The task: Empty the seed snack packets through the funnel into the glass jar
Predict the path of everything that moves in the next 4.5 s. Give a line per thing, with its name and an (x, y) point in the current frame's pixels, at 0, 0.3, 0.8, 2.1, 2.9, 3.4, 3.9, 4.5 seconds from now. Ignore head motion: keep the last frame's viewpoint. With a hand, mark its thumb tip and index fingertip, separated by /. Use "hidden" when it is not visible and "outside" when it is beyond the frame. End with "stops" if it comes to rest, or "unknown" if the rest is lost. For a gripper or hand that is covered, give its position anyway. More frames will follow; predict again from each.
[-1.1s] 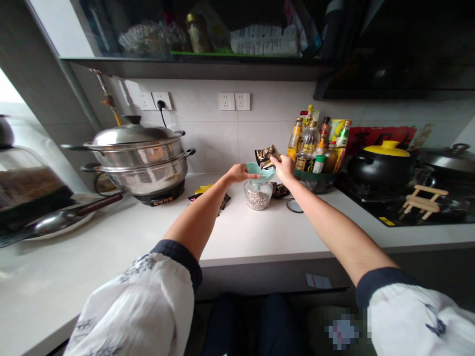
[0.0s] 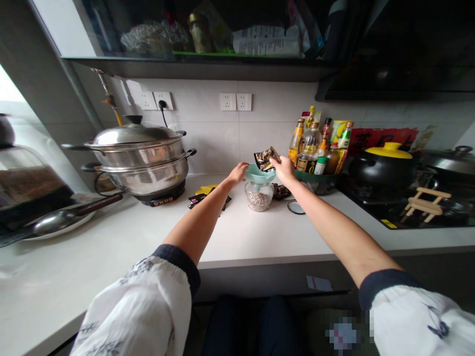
black and gold seed snack packet: (266, 159) (263, 162) (266, 157) (263, 147) (266, 150) stops
left hand: (248, 166)/(250, 165) (248, 168)/(250, 167) (248, 169)/(250, 166) (260, 152)/(254, 156) (263, 156)/(255, 160) (261, 155)/(256, 161) (260, 156)/(256, 163) (259, 158)/(255, 164)
right hand: (271, 158)/(273, 164) (269, 159)/(272, 165) (271, 157)/(273, 163) (271, 151)/(275, 152) (274, 152)/(276, 155) (278, 151)/(278, 155) (282, 150)/(281, 155) (277, 150)/(277, 156)

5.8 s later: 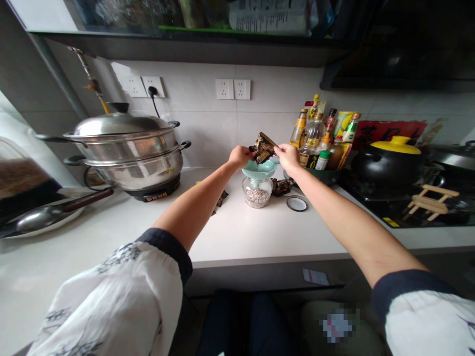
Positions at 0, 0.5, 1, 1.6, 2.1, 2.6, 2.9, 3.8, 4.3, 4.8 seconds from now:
left hand: (254, 155)/(252, 161) (253, 155)/(251, 161) (254, 156)/(251, 162) (254, 157)/(251, 162) (254, 156)/(251, 162) (255, 156)/(252, 162) (255, 156)/(252, 162) (254, 157)/(251, 162) (257, 159)/(254, 148) (259, 158)/(256, 154)

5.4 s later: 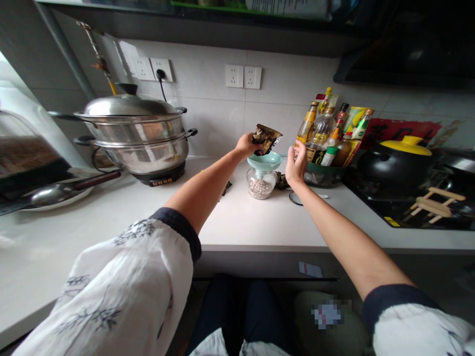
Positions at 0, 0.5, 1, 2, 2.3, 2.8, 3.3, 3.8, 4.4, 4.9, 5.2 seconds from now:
right hand: (291, 150)/(294, 143) (278, 184)/(282, 175) (271, 188)/(275, 179) (274, 187)/(276, 179) (274, 187)/(276, 179) (274, 187)/(275, 179) stops

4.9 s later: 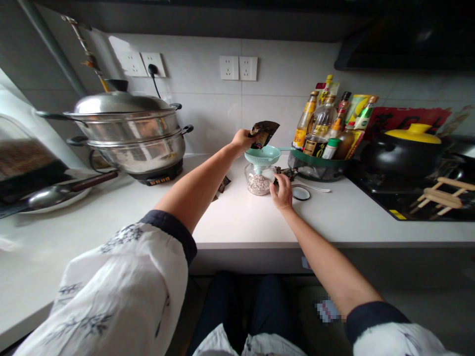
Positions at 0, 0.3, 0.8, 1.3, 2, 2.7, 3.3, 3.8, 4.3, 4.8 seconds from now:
black and gold seed snack packet: (263, 133) (266, 134) (265, 136) (266, 136) (265, 139) (264, 133) (263, 133) (259, 126) (230, 138) (247, 195)
left hand: (261, 138)/(257, 141) (263, 143)/(256, 142) (262, 143)/(256, 142) (261, 141)/(255, 142) (262, 142)/(257, 142) (261, 139)/(257, 140) (260, 138)/(257, 140) (264, 134)/(257, 134) (235, 143)/(235, 147) (250, 199)/(248, 198)
right hand: (272, 184)/(273, 175) (271, 184)/(272, 175) (271, 184)/(272, 175) (271, 184)/(272, 175) (271, 185)/(272, 175) (271, 184)/(272, 175) (271, 185)/(272, 175) (271, 185)/(272, 176) (276, 184)/(277, 175) (260, 198)/(263, 191)

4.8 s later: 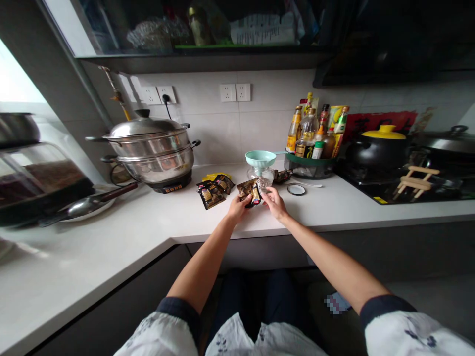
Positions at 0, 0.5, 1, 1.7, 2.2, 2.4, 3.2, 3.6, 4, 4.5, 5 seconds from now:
black and gold seed snack packet: (250, 193) (254, 197) (281, 198) (273, 194) (280, 200) stops
black and gold seed snack packet: (224, 183) (224, 183) (224, 183) (224, 183) (224, 183) (224, 184) (230, 186) (237, 187) (247, 191) (246, 191) (255, 185)
left hand: (253, 194)/(252, 195) (250, 194)/(250, 200) (245, 196)/(245, 198) (218, 200)/(221, 200) (214, 201)/(217, 198) (212, 202)/(216, 199) (214, 204)/(218, 199) (223, 200)/(226, 197) (242, 191)/(242, 186) (247, 195)/(246, 196) (253, 190)/(249, 193)
right hand: (262, 194)/(264, 189) (264, 199)/(266, 194) (289, 198)/(288, 195) (270, 195)/(268, 190) (231, 193)/(230, 186) (226, 193)/(228, 183) (234, 193)/(233, 189) (238, 195)/(237, 191) (252, 199)/(251, 195) (251, 200)/(254, 193) (259, 191)/(260, 187)

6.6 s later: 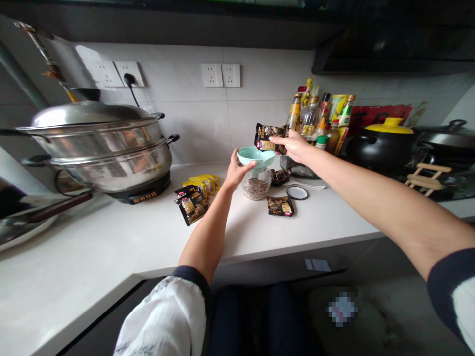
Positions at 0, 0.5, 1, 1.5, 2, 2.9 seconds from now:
black and gold seed snack packet: (270, 137) (267, 138) (263, 133) (264, 127) (261, 129) (259, 134)
right hand: (269, 138)/(275, 132) (265, 138)/(272, 131) (263, 133)/(270, 127) (260, 127)/(266, 120) (255, 140)/(260, 129) (253, 136)/(257, 132)

